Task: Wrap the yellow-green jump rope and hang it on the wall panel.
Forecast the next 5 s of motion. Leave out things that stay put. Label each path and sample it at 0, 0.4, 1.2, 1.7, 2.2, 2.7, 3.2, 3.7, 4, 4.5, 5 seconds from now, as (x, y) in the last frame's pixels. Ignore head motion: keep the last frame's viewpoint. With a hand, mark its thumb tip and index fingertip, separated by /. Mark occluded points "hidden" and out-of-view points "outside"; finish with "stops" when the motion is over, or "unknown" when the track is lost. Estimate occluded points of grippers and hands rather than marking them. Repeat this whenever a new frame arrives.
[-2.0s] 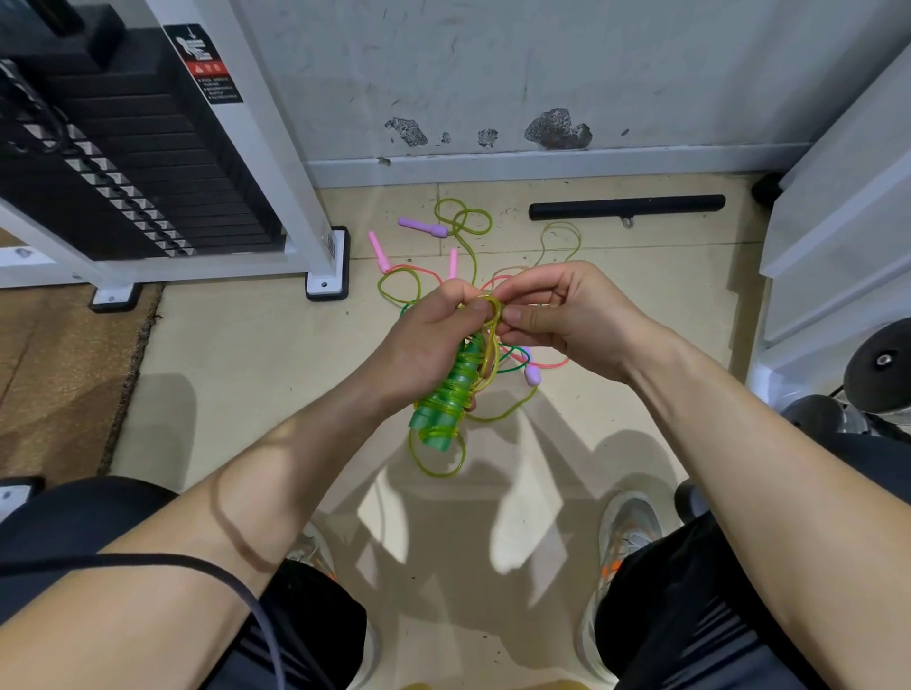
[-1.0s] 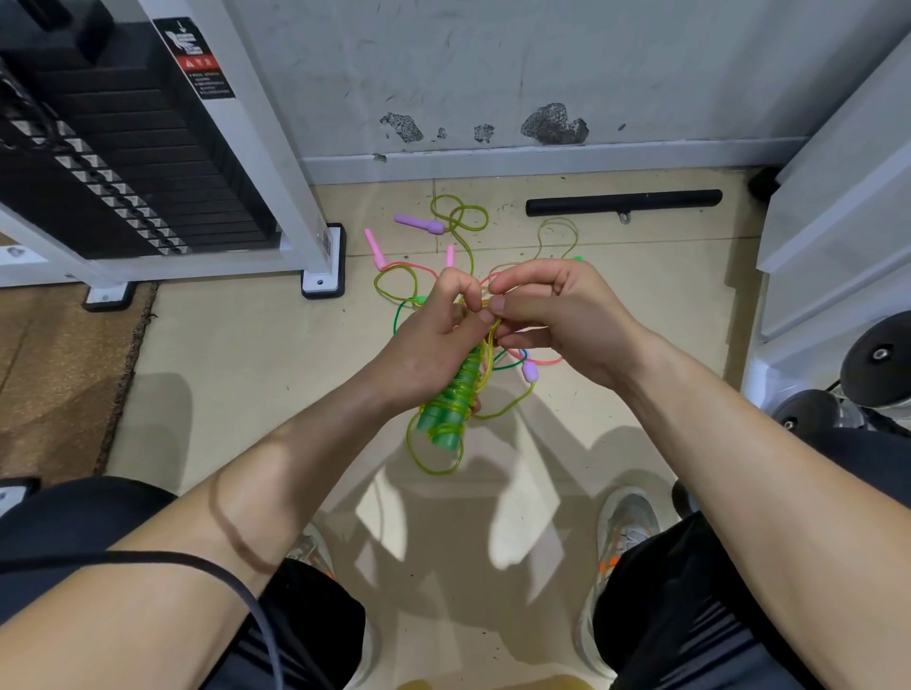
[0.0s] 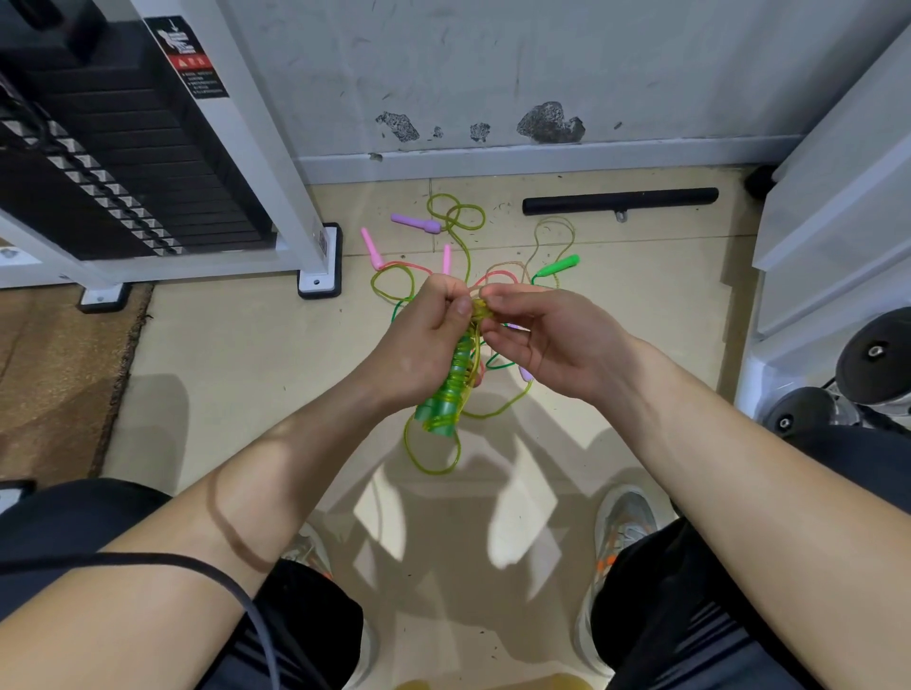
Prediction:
yellow-green jump rope with green handles: (454, 368) (453, 372) (460, 391) (480, 393) (456, 342) (457, 351) (467, 254) outside outside hidden hidden
left hand: (468, 293)/(470, 305) (448, 281)/(449, 294) (494, 319)/(491, 344) (509, 347)/(513, 363) (473, 303)/(487, 302) (489, 302)/(510, 311) (512, 183)/(498, 181) outside outside unknown
right hand: (487, 305)/(481, 294) (475, 310)/(473, 305) (497, 319)/(515, 336) (499, 287)/(507, 300) (487, 283)/(496, 292) (486, 271)/(500, 267) (505, 108)/(505, 98) outside outside unknown

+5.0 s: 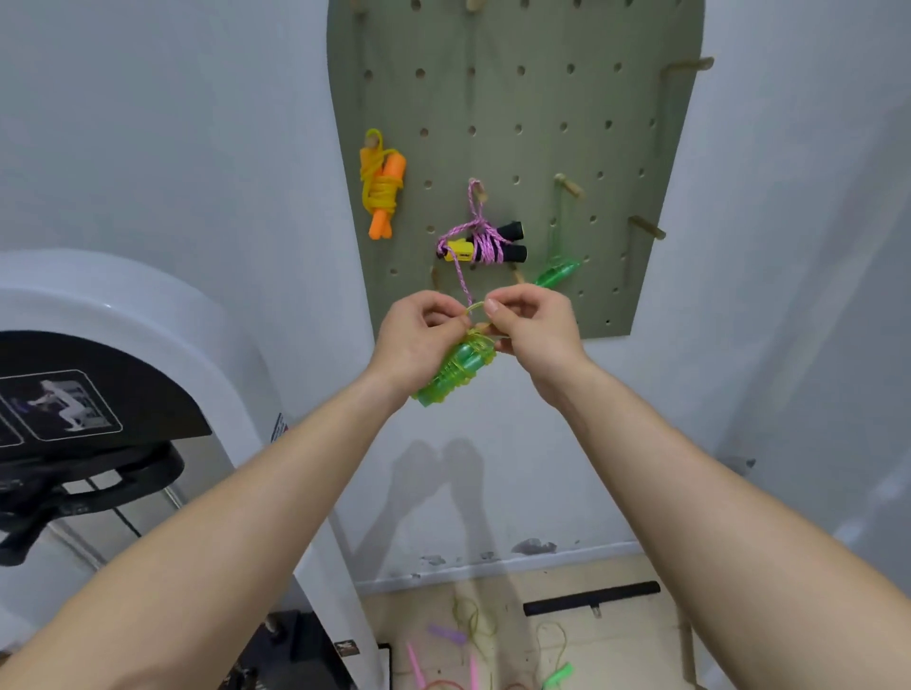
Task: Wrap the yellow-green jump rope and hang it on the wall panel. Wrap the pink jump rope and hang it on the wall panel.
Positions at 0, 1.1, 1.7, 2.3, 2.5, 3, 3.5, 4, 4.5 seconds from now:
yellow-green jump rope with green handles: (458, 367) (434, 308) (438, 308) (438, 308) (438, 308) hidden hidden hidden hidden
pink jump rope: (448, 677) (448, 677) (448, 677) (448, 677) (448, 677) (448, 677) (448, 677) (448, 677) outside
left hand: (466, 318)/(467, 317) (423, 287)/(425, 285) (421, 291)/(417, 283) (416, 417)/(415, 410) (425, 484)/(423, 473) (464, 661)/(455, 645) outside outside outside/(428, 674)
right hand: (488, 307)/(486, 305) (461, 300)/(453, 291) (463, 299)/(455, 292) (452, 409)/(455, 395) (462, 475)/(465, 451) (503, 652)/(505, 625) outside outside outside

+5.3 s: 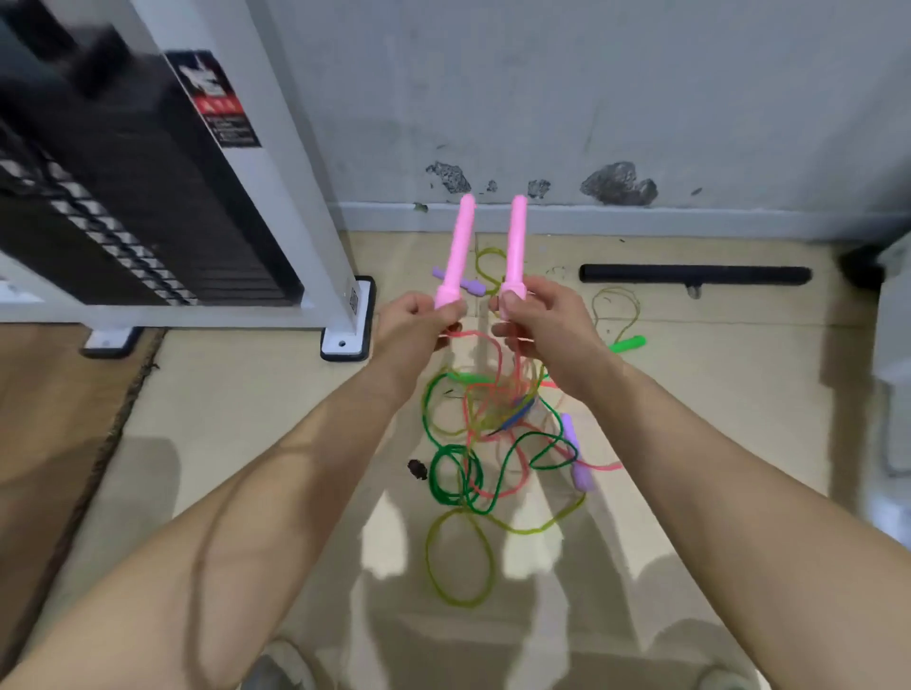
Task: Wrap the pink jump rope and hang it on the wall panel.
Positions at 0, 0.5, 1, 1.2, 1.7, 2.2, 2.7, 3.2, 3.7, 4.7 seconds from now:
pink jump rope: (484, 296) (510, 293) (497, 275) (394, 200) (497, 312) (589, 245) (562, 256) (525, 31) (380, 227) (483, 283)
left hand: (466, 311)/(430, 315) (585, 393)/(594, 327) (531, 196)/(613, 262) (323, 74)/(366, 119) (493, 284)/(519, 308) (635, 204)/(666, 232) (629, 202)/(644, 227) unknown
right hand: (502, 296)/(495, 293) (560, 345)/(579, 300) (607, 514)/(520, 445) (575, 469)/(601, 515) (661, 139)/(646, 169) (748, 65)/(773, 10) (809, 68)/(750, 207) (530, 433)/(535, 461) outside (663, 484)/(656, 401)

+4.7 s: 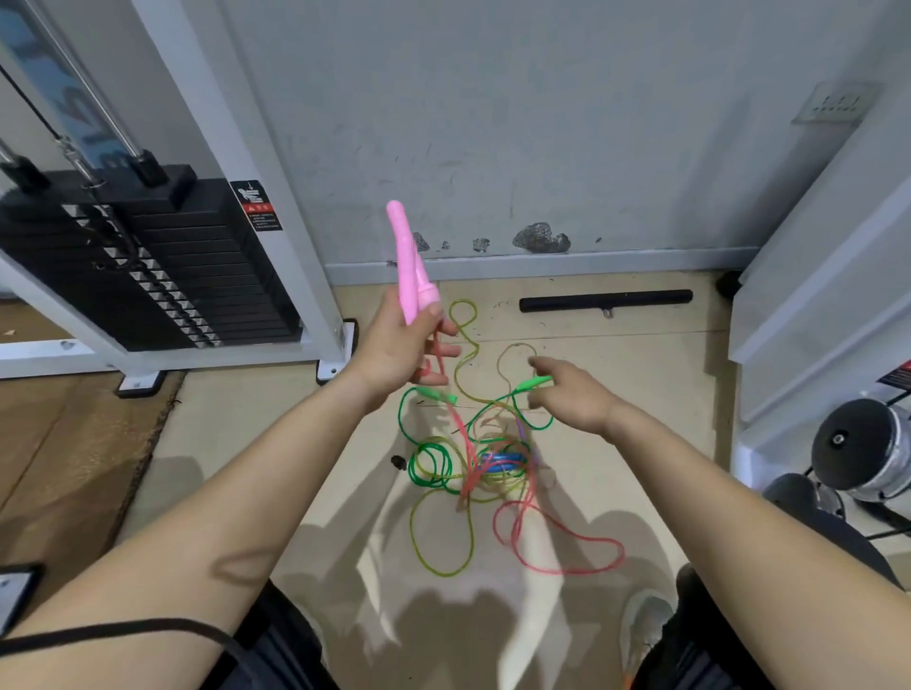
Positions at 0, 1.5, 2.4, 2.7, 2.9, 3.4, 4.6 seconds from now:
pink jump rope: (420, 296) (452, 355) (477, 395) (475, 391) (479, 392) (475, 391) (464, 438)
left hand: (435, 304)/(429, 303) (464, 339)/(474, 351) (478, 443)/(464, 348) (468, 423)/(459, 397) (488, 424)/(479, 410) (489, 414)/(474, 410) (491, 442)/(481, 433)
right hand: (529, 399)/(530, 361) (469, 341)/(458, 370) (483, 358)/(470, 393) (472, 349)/(471, 395) (481, 329)/(491, 375) (482, 353)/(481, 367) (499, 389)/(505, 414)

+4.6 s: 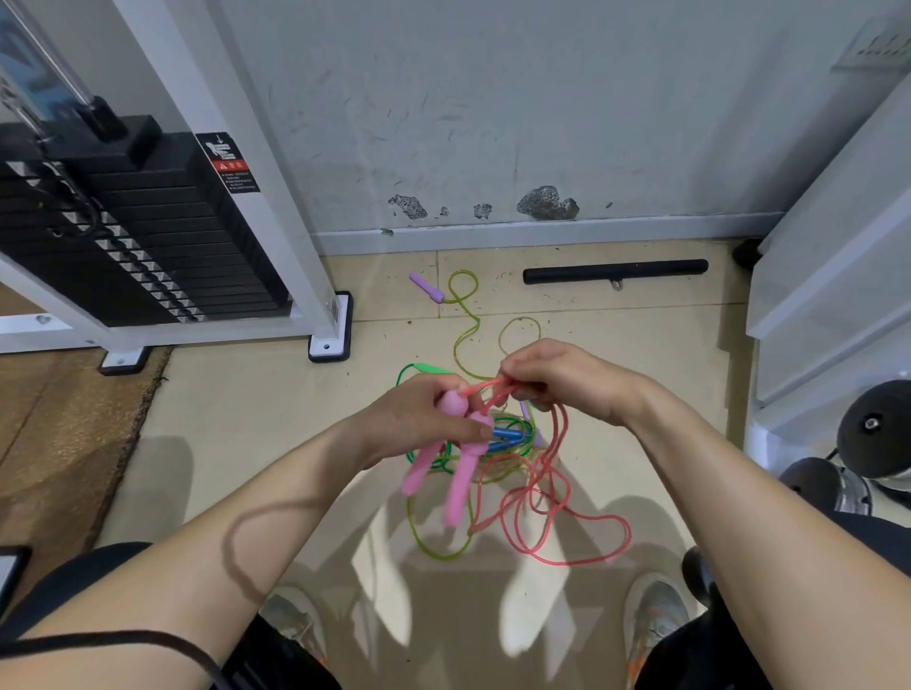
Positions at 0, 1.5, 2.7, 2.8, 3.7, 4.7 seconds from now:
pink jump rope: (463, 427) (447, 411) (475, 442) (482, 434) (460, 404) (455, 347)
left hand: (492, 432)/(481, 421) (464, 370)/(451, 406) (474, 389)/(479, 408) (462, 371)/(471, 390) (466, 392)/(437, 360) (429, 326)/(428, 335)
right hand: (501, 372)/(509, 400) (492, 361)/(509, 387) (493, 350)/(535, 376) (499, 348)/(513, 370) (503, 370)/(501, 401) (435, 406)/(432, 455)

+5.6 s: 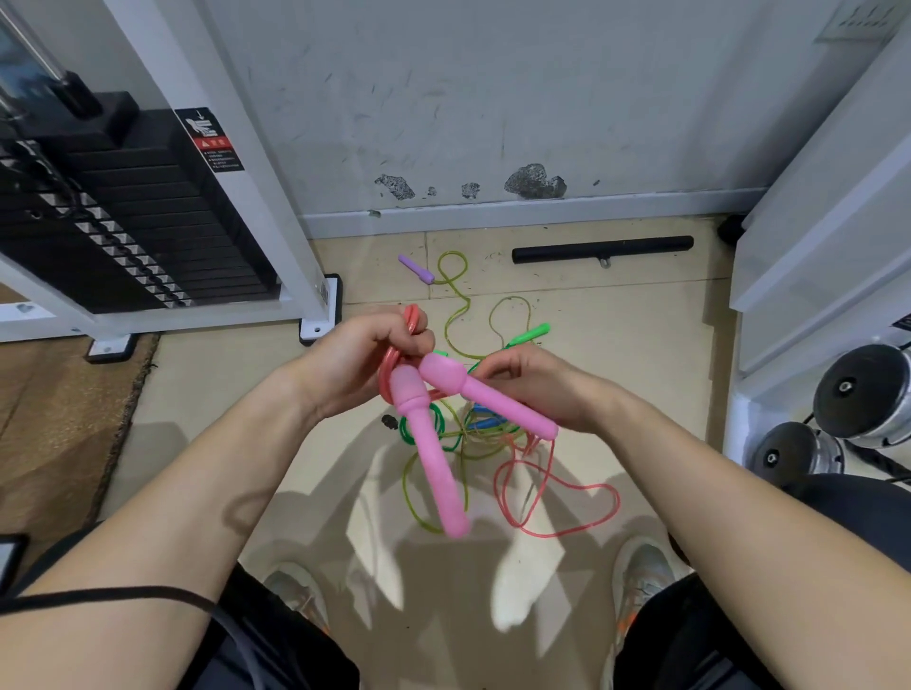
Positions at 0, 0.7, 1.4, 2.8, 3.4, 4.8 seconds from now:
pink jump rope: (434, 396) (461, 423) (451, 407) (458, 392) (454, 371) (443, 341)
left hand: (411, 356)/(399, 331) (454, 357)/(444, 349) (426, 339)/(417, 337) (455, 343)/(419, 356) (483, 390)/(435, 366) (439, 331)/(422, 337)
right hand: (473, 388)/(466, 401) (452, 431)/(495, 404) (439, 403)/(469, 388) (467, 392)/(475, 371) (478, 383)/(486, 364) (463, 363)/(449, 394)

